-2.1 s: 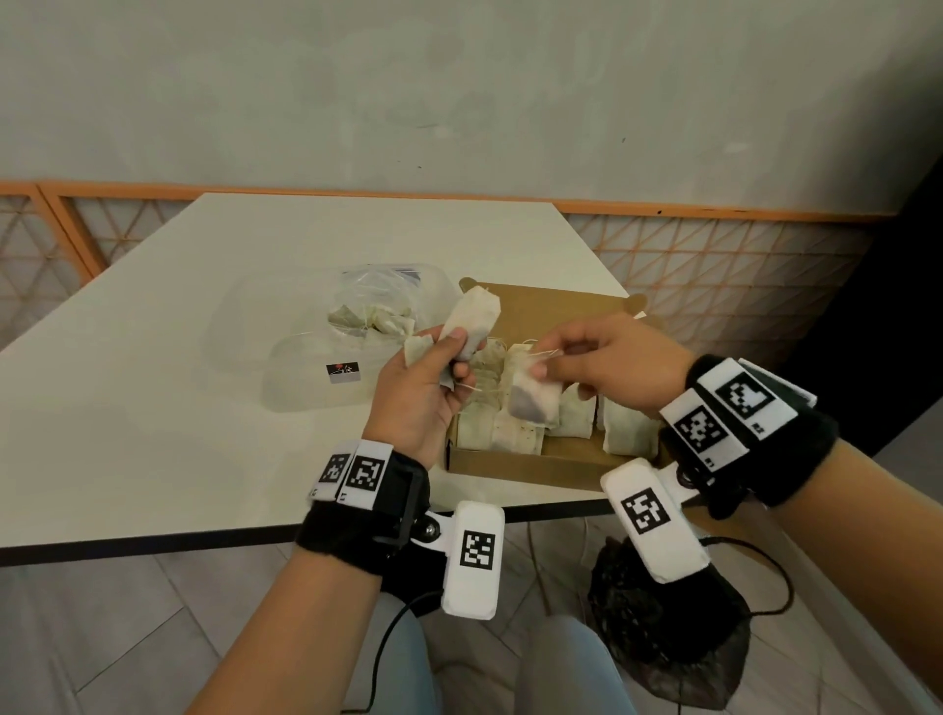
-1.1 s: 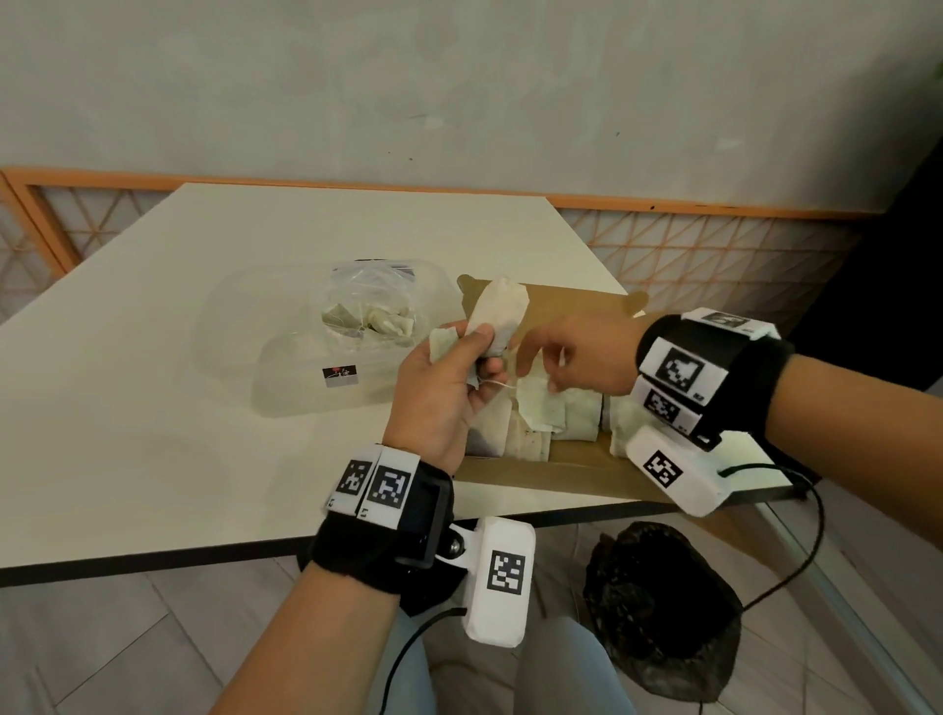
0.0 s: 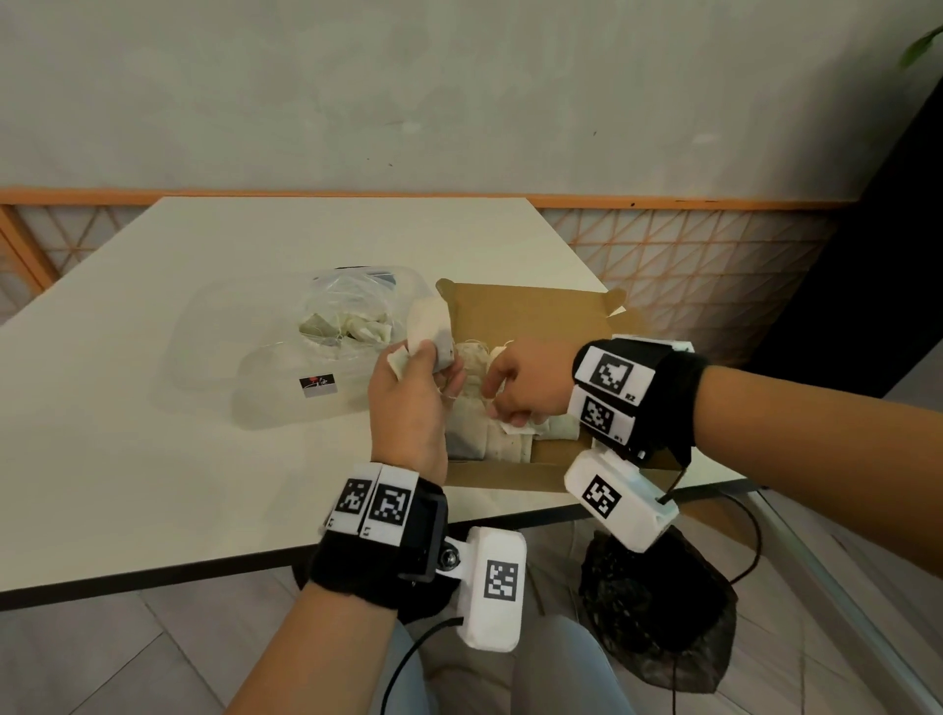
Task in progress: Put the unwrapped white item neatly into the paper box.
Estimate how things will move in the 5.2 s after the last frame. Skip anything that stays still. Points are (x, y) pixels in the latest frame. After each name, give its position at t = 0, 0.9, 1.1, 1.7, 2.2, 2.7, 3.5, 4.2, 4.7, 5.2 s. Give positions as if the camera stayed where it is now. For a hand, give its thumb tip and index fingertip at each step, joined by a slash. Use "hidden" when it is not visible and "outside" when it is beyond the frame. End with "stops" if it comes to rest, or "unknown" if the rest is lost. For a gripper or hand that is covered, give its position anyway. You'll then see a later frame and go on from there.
flat pale green tea bag: (514, 419) hidden hidden (519, 401) (524, 409) (552, 412) (562, 429) stops
white tea bag: (430, 330) (429, 329) (432, 327) (441, 325) (442, 326) (443, 327) (485, 333) (508, 431) (502, 429) (511, 437)
pale green tea bag: (399, 360) (398, 362) (402, 360) (411, 358) (410, 358) (411, 361) (443, 358) (429, 358) (424, 357) (481, 354)
left hand: (432, 344)/(436, 333) (429, 343)/(430, 331) (430, 343)/(431, 330) (444, 340)/(446, 335) (442, 341)/(446, 335) (444, 341)/(446, 338) (476, 344)/(478, 339) (445, 340)/(467, 336) (440, 338)/(463, 335) (452, 301)/(512, 315)
right hand: (488, 412)/(481, 403) (485, 427)/(478, 422) (484, 420)/(476, 421) (526, 397)/(501, 374) (510, 383)/(508, 380) (572, 395)/(568, 387) (481, 319)/(490, 325) (496, 423)/(497, 418) (514, 449)/(499, 449) (458, 383)/(468, 359)

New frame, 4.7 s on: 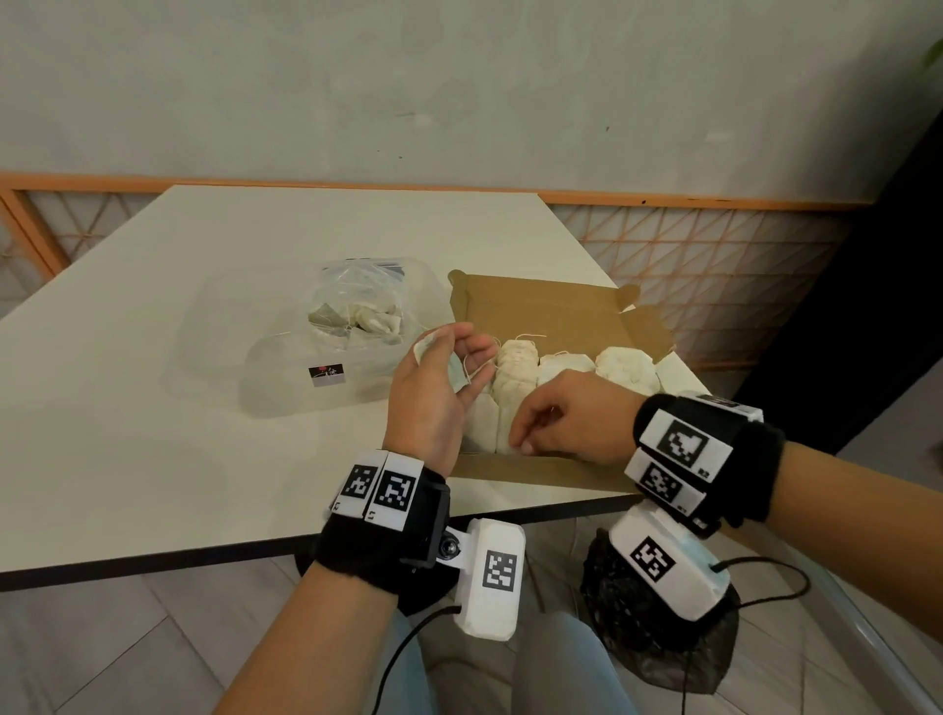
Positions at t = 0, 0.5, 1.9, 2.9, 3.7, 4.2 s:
pale green tea bag: (433, 349) (491, 347) (580, 391) (561, 422) hidden hidden
clear plastic zip bag: (359, 298) (359, 298) (359, 298) (359, 298) (351, 300) (353, 260)
bunch of tea bags: (355, 318) (355, 318) (355, 318) (355, 318) (355, 318) (375, 278)
left hand: (450, 330)/(473, 328) (463, 293)/(522, 309) (517, 357)/(528, 333) (471, 395)/(500, 355) (353, 301)/(332, 320) (341, 311)/(344, 296)
right hand: (522, 444)/(507, 443) (468, 376)/(478, 351) (594, 375)/(590, 367) (576, 434)/(552, 438) (385, 340)/(374, 325) (322, 298)/(365, 241)

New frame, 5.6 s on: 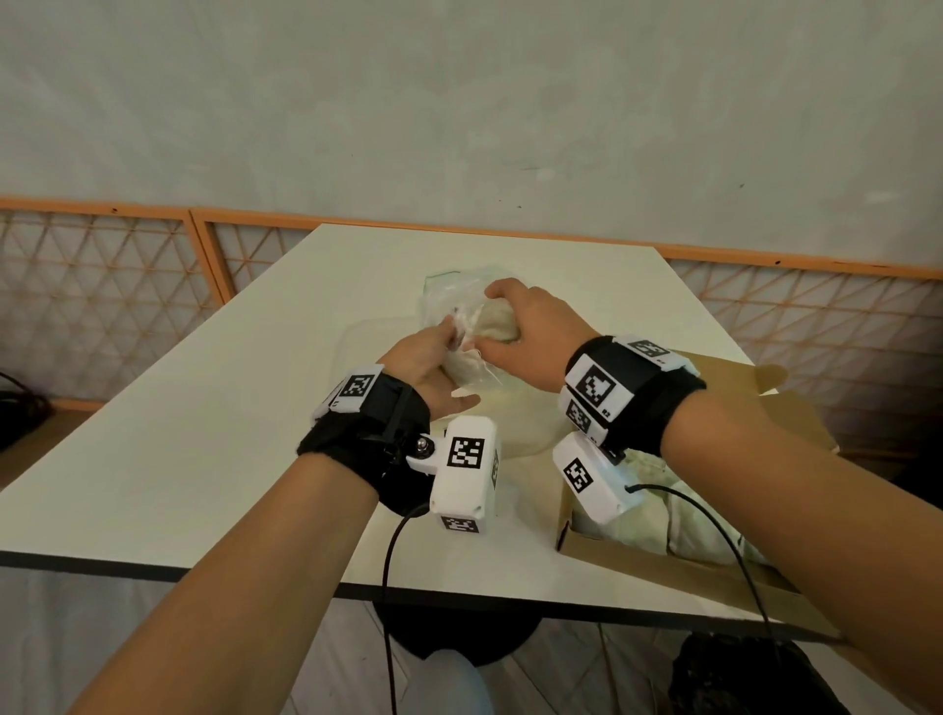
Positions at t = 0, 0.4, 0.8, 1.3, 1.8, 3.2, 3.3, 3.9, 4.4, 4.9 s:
clear plastic zip bag: (466, 313) (465, 322) (472, 317) (475, 319) (468, 321) (443, 347) (453, 367) (453, 367) (453, 367) (451, 356)
bunch of tea bags: (491, 321) (487, 317) (528, 302) (520, 309) (500, 311) (515, 304) (493, 317) (427, 330) (401, 330) (384, 319)
left hand: (459, 316)/(482, 335) (459, 300)/(490, 321) (478, 310)/(492, 303) (492, 308)/(499, 313) (480, 359)/(499, 325) (413, 294)/(352, 282) (406, 254)/(373, 246) (430, 294)/(449, 299) (395, 291)/(409, 303) (375, 276)/(390, 289)
right hand: (469, 341)/(485, 291) (456, 302)/(461, 288) (509, 285)/(510, 282) (488, 329)/(487, 314) (473, 332)/(471, 310) (498, 330)/(495, 309) (484, 350)/(475, 325) (419, 359)/(414, 274) (458, 406)/(496, 423) (467, 414)/(443, 415)

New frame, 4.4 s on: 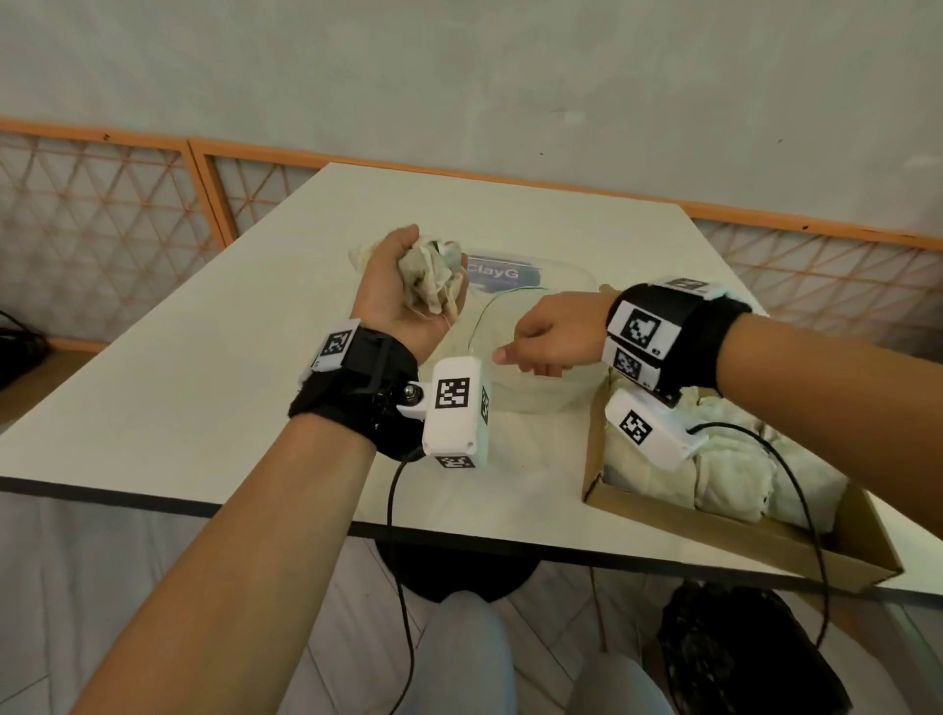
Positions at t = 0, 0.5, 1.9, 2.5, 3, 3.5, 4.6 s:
clear plastic zip bag: (508, 302) (491, 299) (478, 325) (524, 310) stops
bunch of tea bags: (427, 274) (410, 261) (357, 261) (458, 239) (694, 366) (718, 391) (641, 385)
left hand: (425, 229)/(439, 244) (406, 211)/(421, 227) (344, 216)/(364, 222) (435, 182)/(491, 203) (722, 321)/(732, 338) (751, 343)/(761, 367) (675, 345)/(647, 339)
right hand: (488, 354)/(524, 374) (494, 364)/(467, 364) (423, 348)/(409, 352) (479, 208)/(470, 157) (797, 401)/(818, 366) (749, 423)/(766, 365) (695, 449)/(704, 439)

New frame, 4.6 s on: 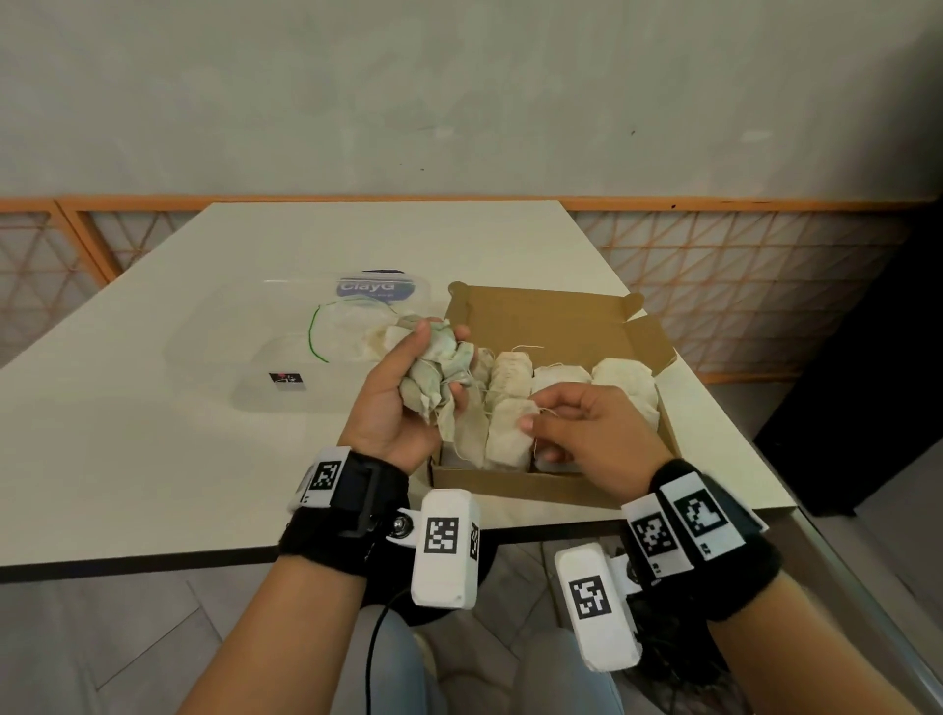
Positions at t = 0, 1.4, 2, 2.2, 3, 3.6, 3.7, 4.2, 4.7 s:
bunch of tea bags: (433, 369) (474, 364) (470, 366) (444, 350) (401, 340) (471, 357) (479, 356) (492, 354) (472, 350)
white tea bag: hidden hidden (517, 367) (504, 382) (439, 426) (447, 439) stops
left hand: (440, 327)/(445, 326) (486, 336)/(493, 339) (503, 334)/(504, 339) (457, 310)/(460, 314) (392, 295)/(409, 296) (484, 321)/(494, 328) (490, 320)/(505, 329) (512, 326)/(526, 335) (497, 330)/(514, 330)
right hand: (518, 420)/(523, 409) (564, 356)/(571, 334) (539, 364)/(524, 317) (520, 363)/(510, 340) (461, 409)/(451, 375) (528, 400)/(522, 394) (516, 378)/(535, 349) (536, 350)/(542, 331) (533, 363)/(542, 338)

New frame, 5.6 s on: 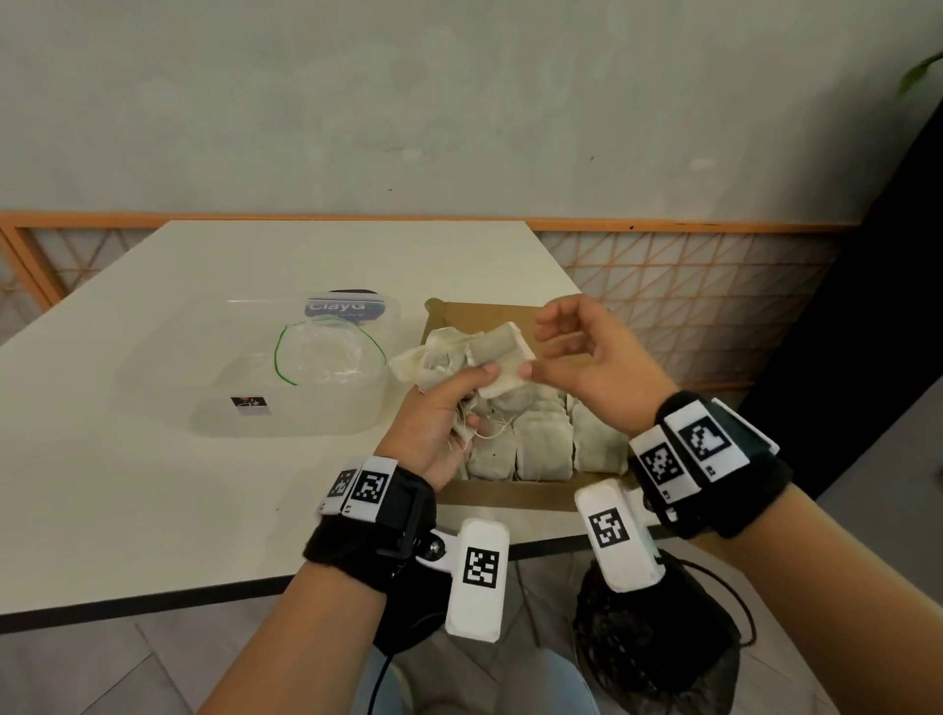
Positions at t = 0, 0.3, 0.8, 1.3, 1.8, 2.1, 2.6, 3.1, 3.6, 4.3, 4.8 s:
bunch of tea bags: (448, 364) (455, 365) (460, 370) (462, 371) (465, 371) (386, 354) (362, 351) (413, 342) (466, 372) stops
flat pale green tea bag: (501, 358) (515, 365) (574, 369) (609, 448) (594, 461) stops
white tea bag: hidden hidden (510, 384) (508, 382) (519, 392) (509, 390) (433, 449) (433, 455) hidden hidden hidden
pale green tea bag: hidden hidden hidden hidden hidden hidden hidden hidden (510, 385) (521, 403) (529, 408)
left hand: (499, 365)/(493, 348) (501, 364)/(509, 353) (509, 389)/(502, 368) (506, 384)/(498, 367) (510, 361)/(514, 359) (419, 342)/(425, 342) (390, 336)/(396, 332) (426, 315)/(446, 324) (473, 340)/(508, 358) (520, 391)/(509, 370) (520, 413)/(509, 385)
right hand: (519, 365)/(533, 318) (532, 369)/(515, 350) (584, 354)/(581, 361) (603, 425)/(611, 432) (504, 392)/(510, 376) (510, 386)/(513, 387) (437, 449)/(441, 435) (461, 394)/(463, 391) (496, 402)/(492, 356) (520, 380)/(517, 372) (607, 344)/(593, 349)

